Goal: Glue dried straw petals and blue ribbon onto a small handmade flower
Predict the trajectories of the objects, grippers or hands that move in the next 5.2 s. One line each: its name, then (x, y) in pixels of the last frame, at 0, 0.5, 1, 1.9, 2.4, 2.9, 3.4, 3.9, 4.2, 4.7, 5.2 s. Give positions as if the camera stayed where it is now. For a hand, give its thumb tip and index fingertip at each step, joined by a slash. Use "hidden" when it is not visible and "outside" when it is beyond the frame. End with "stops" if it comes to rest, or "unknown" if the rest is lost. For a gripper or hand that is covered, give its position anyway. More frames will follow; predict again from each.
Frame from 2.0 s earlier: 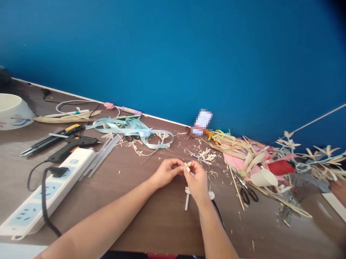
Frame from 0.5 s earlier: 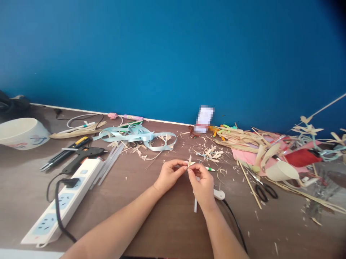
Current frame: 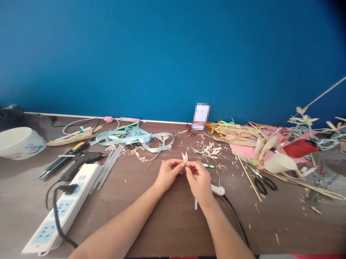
small straw flower: (185, 159) (179, 154) (178, 154) (180, 156) (182, 157) (182, 158) (181, 158) (182, 159) stops
white hot glue gun: (200, 186) (200, 186) (200, 181) (205, 173) (203, 174) (199, 176) (198, 181) (199, 181) (199, 182) (200, 183) (201, 184)
left hand: (186, 164)/(186, 164) (180, 158)/(180, 159) (179, 158)/(178, 160) (181, 159)/(182, 161) (182, 160)/(183, 162) stops
right hand: (188, 168)/(185, 167) (199, 171)/(198, 167) (208, 190)/(203, 177) (204, 182)/(202, 178) (200, 180)/(199, 178) (197, 182)/(198, 176) (194, 187)/(198, 180) (195, 187)/(199, 180) (195, 189)/(199, 181) (197, 188)/(201, 182) (198, 189)/(201, 183)

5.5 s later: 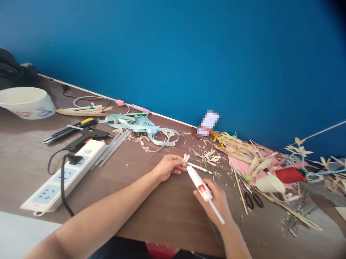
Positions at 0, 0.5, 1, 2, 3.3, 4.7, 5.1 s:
small straw flower: (186, 159) (184, 154) (188, 156) (191, 162) (191, 166) (188, 162) (189, 162)
white hot glue gun: (201, 185) (196, 178) stops
right hand: (196, 190)/(199, 185) (205, 187)/(201, 176) (197, 165)/(195, 163) (190, 164)/(189, 165) (190, 168)/(190, 169) stops

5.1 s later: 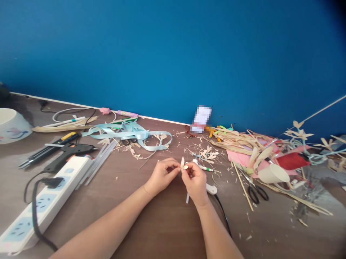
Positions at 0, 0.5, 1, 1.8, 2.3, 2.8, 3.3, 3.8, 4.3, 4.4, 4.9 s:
small straw flower: (183, 165) (184, 168) (180, 162) (183, 165) (180, 165) (178, 158) (178, 157) (177, 160) stops
left hand: (181, 168)/(182, 170) (181, 169)/(181, 176) (180, 166)/(179, 167) (182, 168)/(184, 167) (181, 167)/(182, 167) (180, 162)/(181, 163) (181, 160)/(181, 162) (178, 162)/(177, 163) (179, 163)/(180, 164) stops
right hand: (183, 169)/(184, 172) (181, 170)/(182, 174) (181, 169)/(183, 167) (182, 169)/(183, 172) (183, 170)/(181, 170) (206, 145)/(203, 147) (200, 145)/(199, 148) (180, 163)/(181, 163) (180, 162)/(180, 163) (180, 162)/(180, 163) (181, 163)/(182, 165)

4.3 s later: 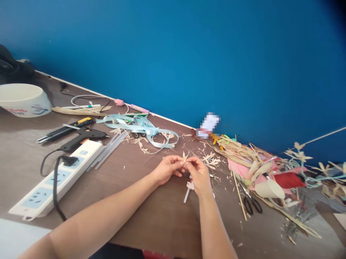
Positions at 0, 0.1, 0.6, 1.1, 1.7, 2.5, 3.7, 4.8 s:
small straw flower: (185, 159) (185, 159) (185, 161) (187, 164) (186, 161) (183, 155) (176, 147) (183, 154)
white hot glue gun: (191, 185) (191, 185) (191, 185) (191, 185) (191, 185) (191, 185) (196, 177) (198, 175)
left hand: (186, 163)/(186, 164) (185, 163)/(185, 165) (186, 164)/(186, 165) (187, 168)/(187, 167) (187, 164)/(186, 165) (183, 159)/(182, 161) (178, 150)/(178, 152) (183, 157)/(183, 162)
right hand: (187, 162)/(187, 163) (187, 162)/(187, 163) (187, 163)/(188, 165) (187, 166)/(189, 167) (187, 166)/(187, 168) (214, 173)/(215, 167) (200, 188)/(199, 176) (196, 184)/(196, 179)

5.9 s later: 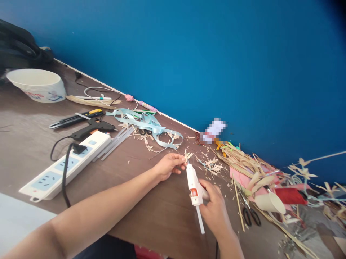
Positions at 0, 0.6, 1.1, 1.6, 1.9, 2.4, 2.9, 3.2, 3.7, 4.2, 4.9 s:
small straw flower: (187, 156) (188, 157) (188, 158) (187, 156) (184, 154) (187, 156) (189, 157) (188, 159) (190, 161) stops
left hand: (187, 159)/(186, 164) (188, 160)/(186, 164) (188, 160)/(187, 165) (187, 158)/(186, 162) (185, 155)/(184, 158) (187, 158)/(187, 161) (188, 160)/(188, 161) (189, 161)/(189, 161) (189, 164)/(190, 161) (189, 165)/(191, 163) (190, 167)/(193, 164)
right hand: (197, 196)/(196, 182) (199, 196)/(196, 181) (199, 196)/(198, 182) (201, 196)/(202, 184) (200, 194)/(198, 183) (200, 174)/(197, 169) (190, 162)/(189, 164) (191, 163)/(189, 164) (193, 165)/(191, 166) (194, 165)/(192, 168) (194, 167)/(194, 170)

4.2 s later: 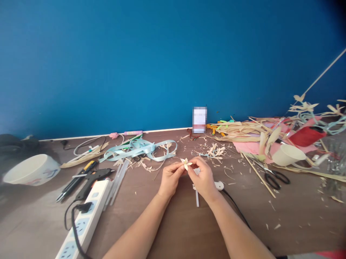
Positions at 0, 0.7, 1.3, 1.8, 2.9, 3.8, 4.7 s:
small straw flower: (186, 164) (186, 164) (185, 165) (183, 160) (181, 161) (176, 160) (177, 158)
left hand: (185, 167)/(188, 163) (187, 168)/(190, 164) (185, 168)/(186, 165) (185, 165)/(186, 164) (184, 164)/(185, 164) (180, 162)/(182, 164) (180, 161)/(181, 162)
right hand: (189, 165)/(188, 168) (190, 166)/(190, 170) (188, 166)/(188, 170) (188, 166)/(187, 168) (188, 165)/(185, 166) (216, 168)/(210, 169) (208, 158)/(201, 158)

